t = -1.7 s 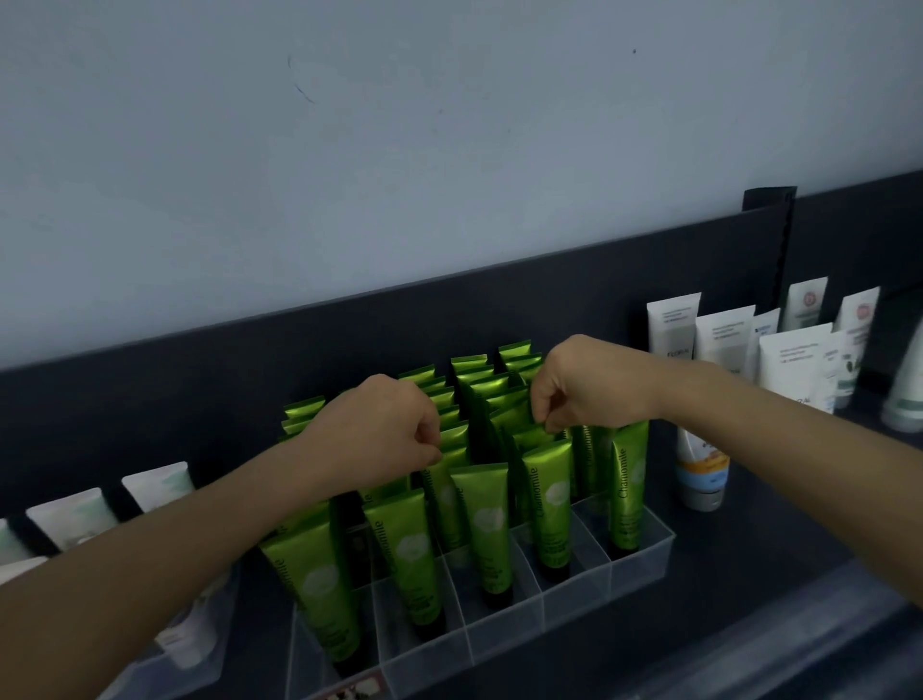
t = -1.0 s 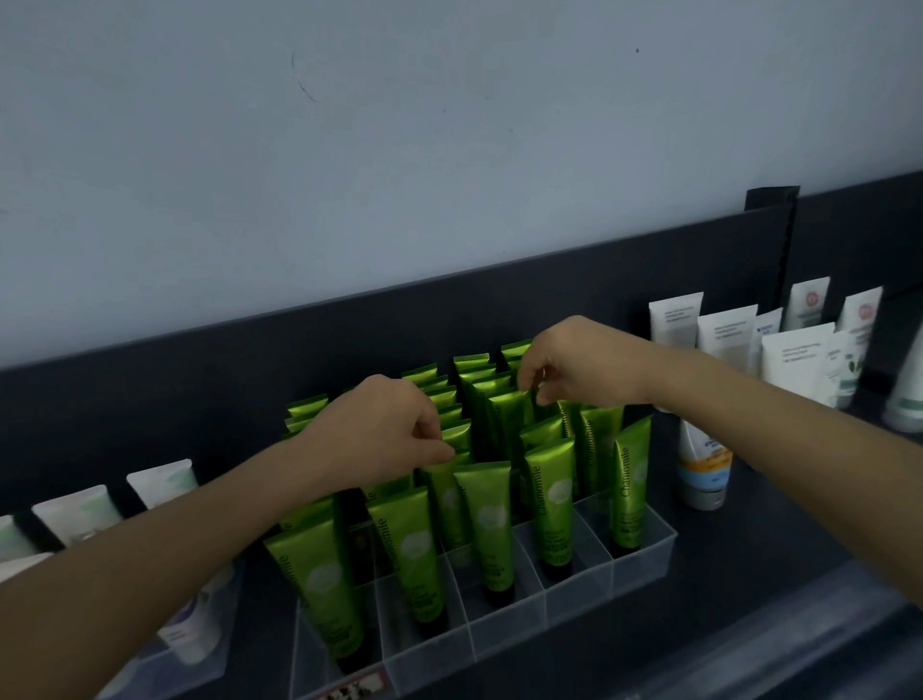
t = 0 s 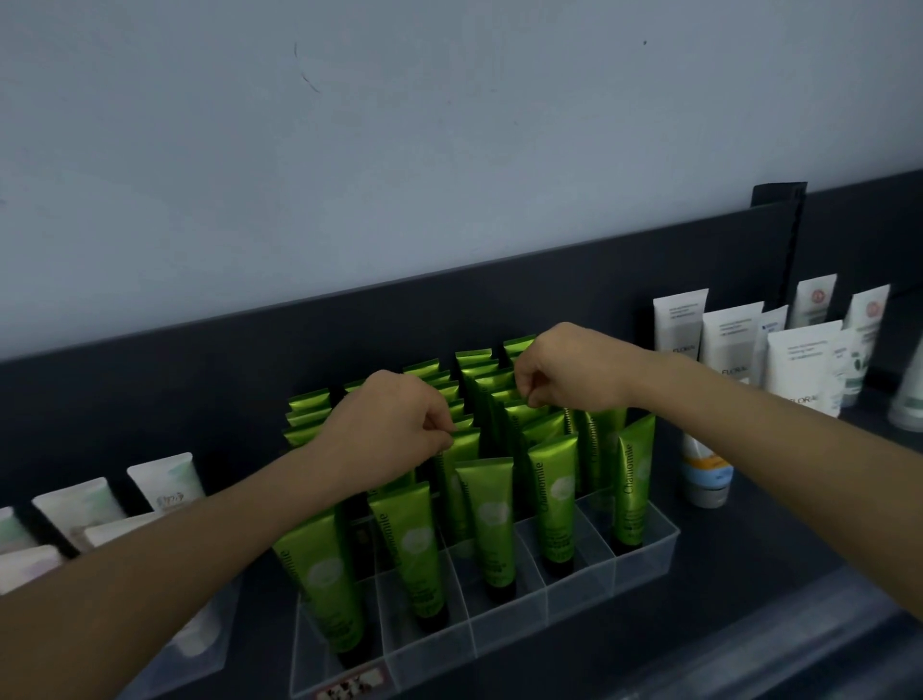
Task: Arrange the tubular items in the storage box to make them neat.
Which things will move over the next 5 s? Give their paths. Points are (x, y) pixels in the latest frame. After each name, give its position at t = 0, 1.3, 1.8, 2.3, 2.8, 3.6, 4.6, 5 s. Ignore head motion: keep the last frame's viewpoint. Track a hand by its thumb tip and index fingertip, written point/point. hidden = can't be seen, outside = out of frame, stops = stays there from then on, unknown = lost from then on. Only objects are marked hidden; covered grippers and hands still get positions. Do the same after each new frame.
left hand: (455, 432)/(455, 430) (467, 424)/(461, 427) (489, 463)/(482, 463) (495, 467)/(474, 466) (523, 408)/(514, 418) (461, 377)/(459, 384) (366, 402)/(365, 406) (225, 431)/(228, 429)
right hand: (527, 398)/(527, 399) (533, 396)/(527, 384) (549, 450)/(545, 439) (552, 451)/(550, 441) (628, 441)/(616, 426) (563, 345)/(557, 345) (517, 326)/(510, 309) (338, 391)/(323, 365)

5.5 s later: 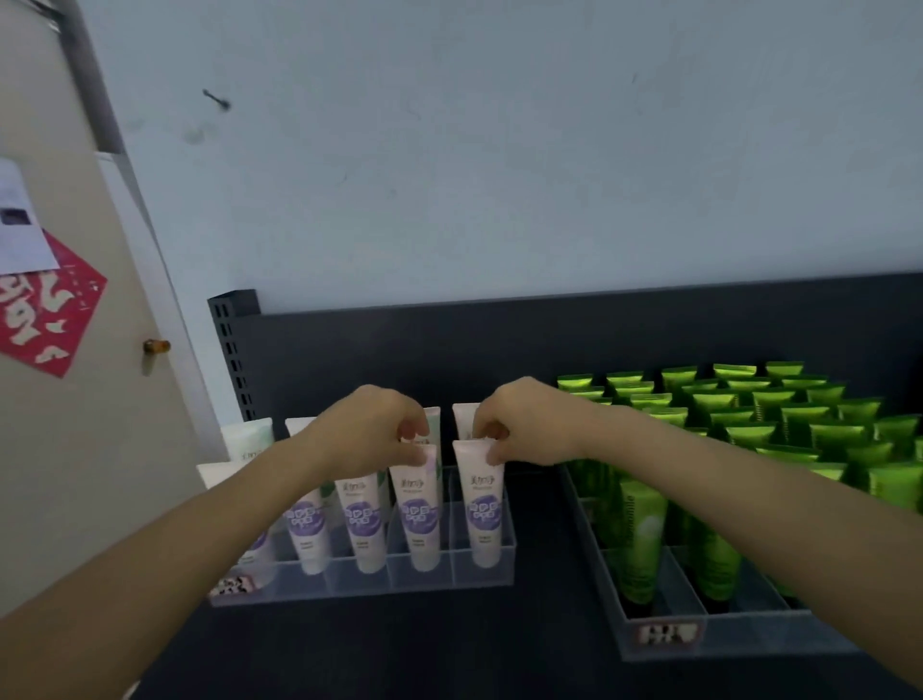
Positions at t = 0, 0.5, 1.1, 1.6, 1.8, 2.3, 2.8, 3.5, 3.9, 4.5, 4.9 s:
white tube with purple label: (363, 517) (363, 517) (363, 517) (363, 517) (363, 517) (363, 517) (350, 511) (337, 516) stops
white tube with purple label: (306, 520) (306, 520) (306, 520) (306, 520) (306, 520) (306, 520) (291, 512) (283, 514) stops
white tube with green print: (249, 442) (249, 442) (249, 442) (249, 442) (249, 442) hidden hidden (236, 445) (238, 445) (230, 445) (230, 445)
left hand: (430, 452)/(430, 434) (437, 442)/(426, 442) (404, 405)/(419, 404) (345, 397)/(353, 391) (297, 423)/(314, 411) (298, 415)/(307, 403) (289, 455)/(305, 446) (228, 424)/(248, 405) (242, 423)/(254, 421) (239, 416)/(247, 402) (234, 492)/(242, 473)
right hand: (481, 452)/(472, 432) (469, 451)/(470, 444) (485, 401)/(474, 406) (382, 393)/(374, 384) (359, 408)/(354, 399) (337, 405)/(343, 399) (345, 463)/(350, 454) (291, 446)/(293, 426) (290, 453)/(293, 439) stops

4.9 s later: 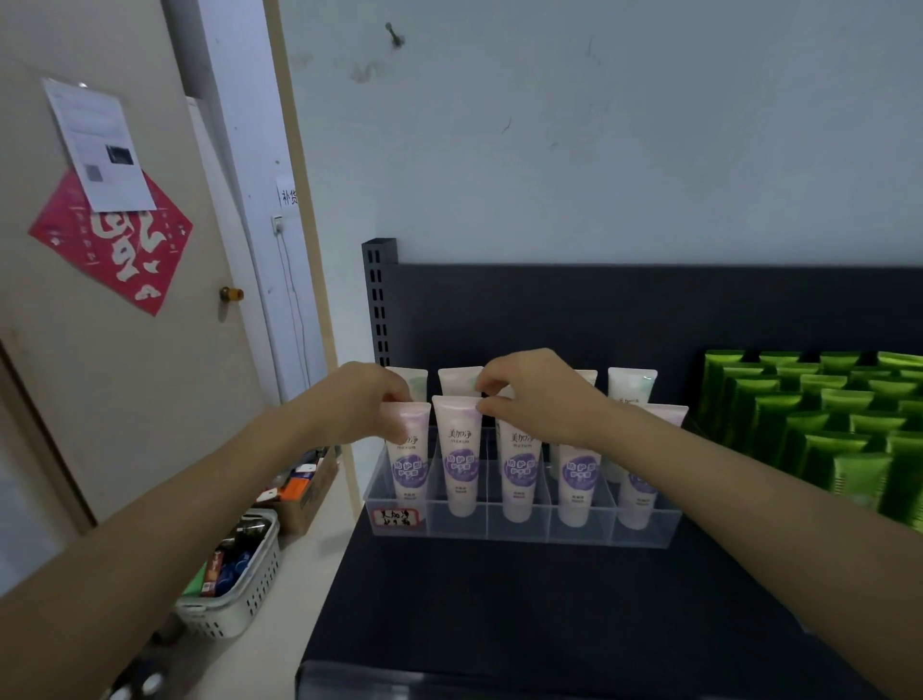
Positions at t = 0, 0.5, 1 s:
left hand: (411, 431)/(412, 414) (407, 419)/(407, 402) (445, 401)/(449, 363)
right hand: (476, 398)/(474, 386) (476, 396)/(474, 383) (523, 393)/(514, 368)

